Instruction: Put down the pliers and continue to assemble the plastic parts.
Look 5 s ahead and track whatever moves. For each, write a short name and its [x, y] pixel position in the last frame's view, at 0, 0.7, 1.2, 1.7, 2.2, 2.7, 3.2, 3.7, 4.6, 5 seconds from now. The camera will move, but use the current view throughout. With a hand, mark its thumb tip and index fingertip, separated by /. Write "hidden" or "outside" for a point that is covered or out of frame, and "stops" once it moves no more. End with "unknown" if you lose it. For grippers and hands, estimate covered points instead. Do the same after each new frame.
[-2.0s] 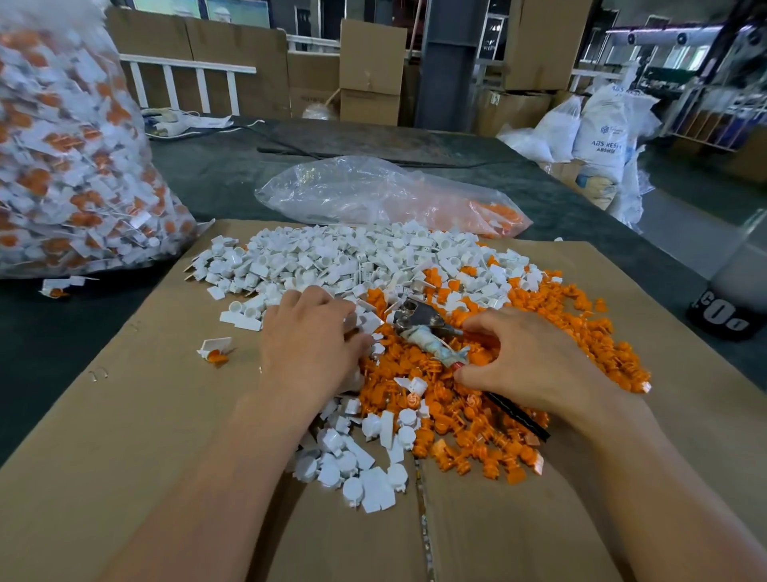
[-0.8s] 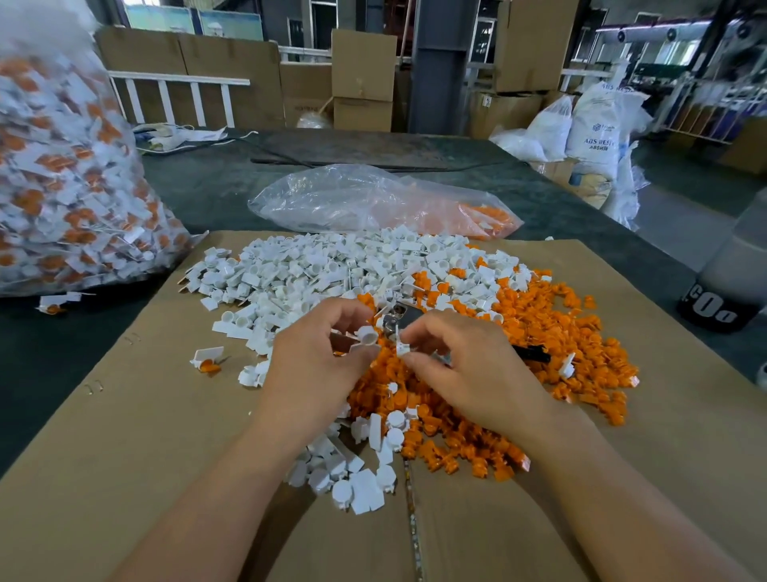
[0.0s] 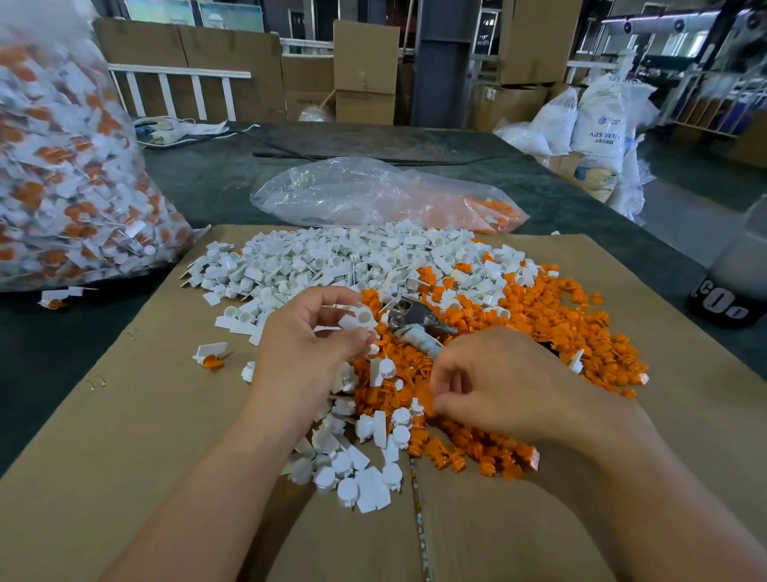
white plastic part with pin: [356, 319] [385, 328] [396, 334] [382, 327] [378, 329] [375, 331] [375, 334] [371, 332] [379, 339] [363, 326]
orange plastic cap: hidden [404, 327] [401, 329] [397, 332] [393, 336] [392, 340] [392, 342] [387, 339] [394, 348] [377, 334]
left hand: [369, 330]/[367, 300] [397, 334]/[396, 330] [401, 338]/[412, 341] [392, 334]/[397, 336] [392, 357]/[392, 343] [395, 360]/[395, 352] [395, 362]/[392, 355] [388, 358]/[387, 354] [392, 365]/[392, 355] [379, 347]/[371, 336]
right hand: [422, 396]/[431, 404] [400, 328]/[411, 337] [403, 343]/[426, 365] [389, 336]/[403, 349] [389, 344]/[383, 289] [386, 355]/[388, 291] [384, 355]/[376, 312] [386, 357]/[378, 323] [388, 356]/[379, 328] [447, 334]/[452, 290]

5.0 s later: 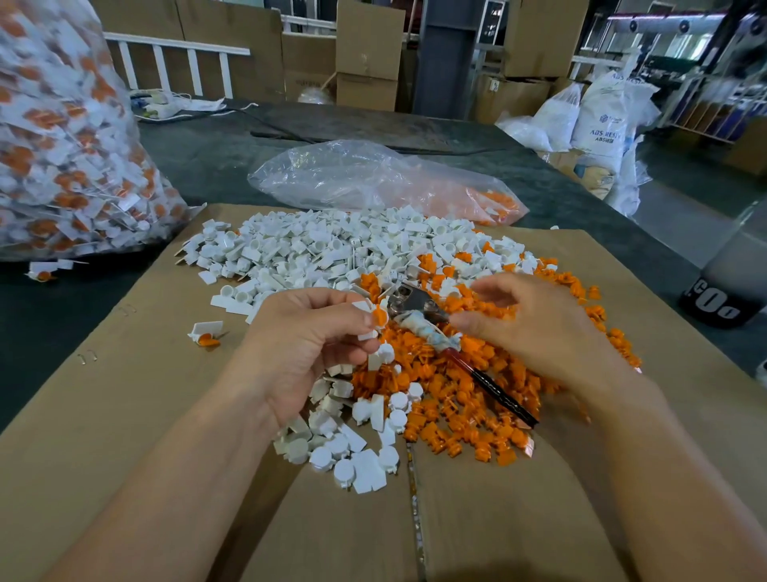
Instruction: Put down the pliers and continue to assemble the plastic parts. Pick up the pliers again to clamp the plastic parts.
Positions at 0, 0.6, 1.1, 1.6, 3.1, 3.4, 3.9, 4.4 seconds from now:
pliers with taped red and black handles: [439, 332] [443, 329] [485, 269] [428, 298] [413, 310] [442, 287] [457, 304] [450, 310]
white plastic part with pin: [364, 308] [361, 305] [349, 277] [336, 268] [328, 274] [275, 250] [223, 290] [171, 329]
orange plastic cap: [379, 317] [377, 313] [368, 280] [353, 263] [345, 275] [294, 250] [232, 296] [169, 343]
left hand: [380, 330]/[372, 318] [373, 323]/[369, 312] [371, 294]/[367, 285] [357, 277]/[358, 274] [349, 282]/[343, 274] [290, 254]/[287, 248] [205, 305]/[218, 293] [335, 327]/[326, 318]
right hand: [450, 319]/[453, 277] [437, 371]/[451, 286] [491, 298]/[488, 254] [433, 325]/[423, 245] [422, 342]/[428, 332] [437, 321]/[446, 296] [434, 334]/[467, 284] [430, 333]/[463, 280]

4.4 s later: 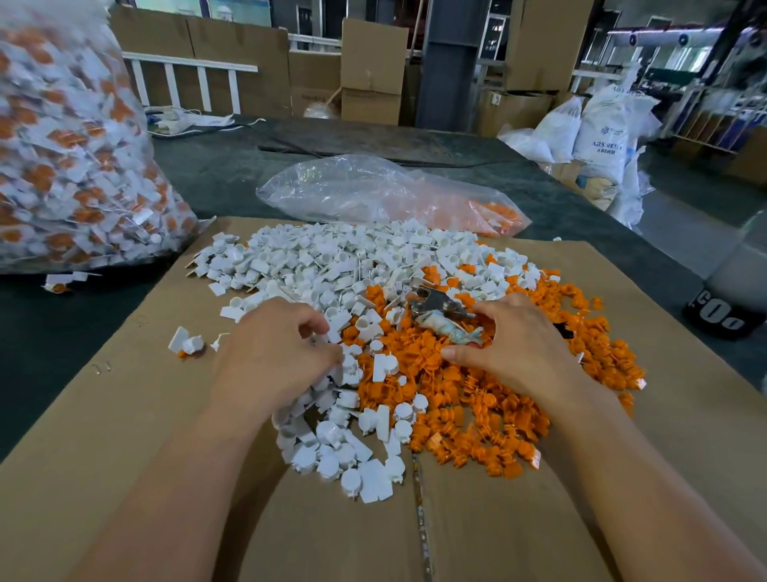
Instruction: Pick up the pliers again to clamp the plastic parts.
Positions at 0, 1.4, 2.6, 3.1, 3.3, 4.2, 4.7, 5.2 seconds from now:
pliers with taped red and black handles: [454, 322] [537, 335] stops
white plastic part with pin: hidden [361, 311] [383, 332] [381, 331] [384, 336] [392, 324] [391, 326] [384, 322]
orange plastic cap: hidden [433, 335] [401, 333] [398, 332] stops
left hand: [341, 338]/[333, 329] [355, 295]/[372, 303] [391, 351]/[396, 322] [387, 344]/[397, 314] [391, 347]/[406, 306] [396, 324]/[417, 317] [402, 326]/[417, 321] [392, 330]/[396, 328]
right hand: [435, 345]/[467, 292] [420, 333]/[426, 325] [397, 334]/[403, 312] [395, 334]/[396, 327] [397, 334]/[397, 334] [399, 330]/[421, 360] [397, 331]/[419, 363] [401, 329]/[412, 346]

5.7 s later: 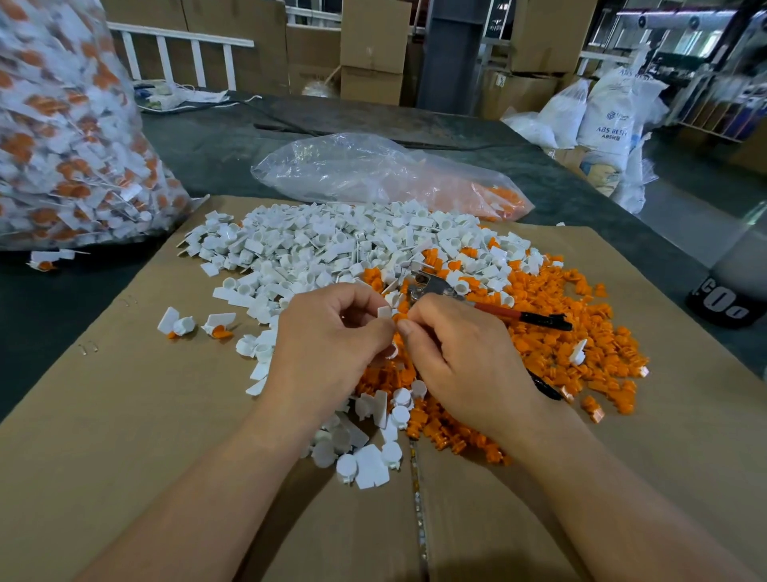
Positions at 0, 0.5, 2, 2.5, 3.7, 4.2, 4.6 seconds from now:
white plastic part with pin: [385, 312] [376, 309] [379, 309] [381, 307] [383, 314] [362, 294] [360, 293]
orange plastic cap: [399, 317] [392, 318] [396, 319] [399, 317] [401, 324] [379, 303] [377, 300]
left hand: [392, 318]/[401, 322] [387, 331]/[394, 329] [396, 333]/[392, 326] [400, 329]/[398, 325] [399, 335]/[402, 332] [382, 317]/[378, 310] [380, 315]/[374, 303]
right hand: [399, 319]/[408, 340] [382, 331]/[377, 281] [387, 335]/[383, 293] [390, 337]/[383, 296] [394, 332]/[389, 279] [442, 302]/[445, 262] [461, 372]/[484, 285]

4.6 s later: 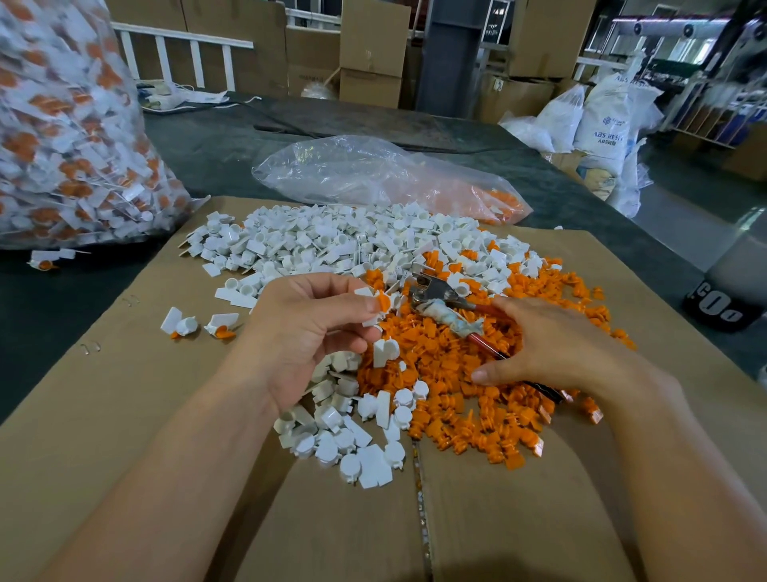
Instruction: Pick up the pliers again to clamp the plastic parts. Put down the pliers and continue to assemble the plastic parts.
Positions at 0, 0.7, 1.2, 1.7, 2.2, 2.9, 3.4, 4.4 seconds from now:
pliers with taped red and black handles: [465, 318] [477, 301] [477, 269] [440, 287] [427, 293] [419, 300] [412, 302] [471, 300]
white plastic part with pin: [366, 294] [363, 292] [354, 276] [340, 264] [340, 264] [338, 269] [329, 268] hidden
orange plastic cap: [382, 301] [380, 297] [371, 277] [357, 262] [358, 260] [352, 266] [343, 267] [225, 310]
left hand: [385, 316]/[379, 304] [380, 310]/[375, 301] [376, 287]/[369, 282] [359, 272]/[355, 272] [357, 269]/[356, 267] [354, 275]/[356, 272] [349, 274]/[350, 273] [212, 293]/[228, 280]
right hand: [462, 373]/[484, 287] [510, 326]/[497, 272] [482, 297]/[494, 252] [442, 319]/[454, 268] [429, 316]/[433, 269] [410, 326]/[429, 325] [414, 329]/[431, 317] [455, 331]/[489, 283]

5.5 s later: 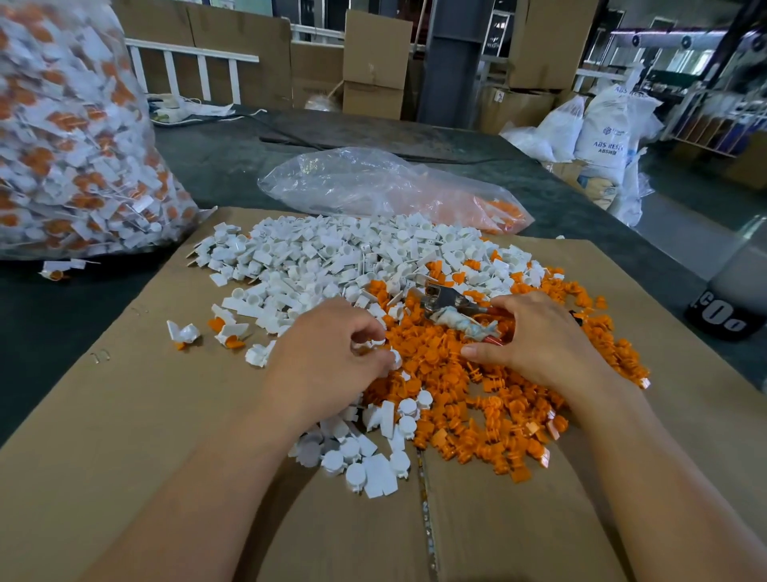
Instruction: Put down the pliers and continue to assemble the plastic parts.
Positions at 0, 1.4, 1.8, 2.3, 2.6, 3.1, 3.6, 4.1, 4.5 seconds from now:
pliers with taped red and black handles: [471, 319] [548, 326] stops
white plastic part with pin: [393, 359] [369, 314] [370, 312] [375, 310] [381, 307] [400, 318] [402, 318] [402, 324] [406, 332]
orange plastic cap: hidden hidden [408, 315] [409, 314] [411, 310] [419, 314] [418, 317] [416, 324] [416, 333]
left hand: [399, 348]/[391, 336] [389, 316]/[379, 298] [402, 313]/[383, 306] [387, 313]/[393, 296] [392, 307]/[403, 293] [400, 312]/[411, 307] [409, 340]/[413, 314] [410, 342]/[417, 319] [419, 349]/[429, 317]
right hand: [453, 348]/[485, 292] [371, 354]/[366, 332] [406, 315]/[389, 297] [404, 316]/[398, 297] [404, 318]/[409, 305] [411, 316]/[421, 308] [411, 318]/[421, 312] [406, 326]/[414, 322] [409, 327]/[420, 324]

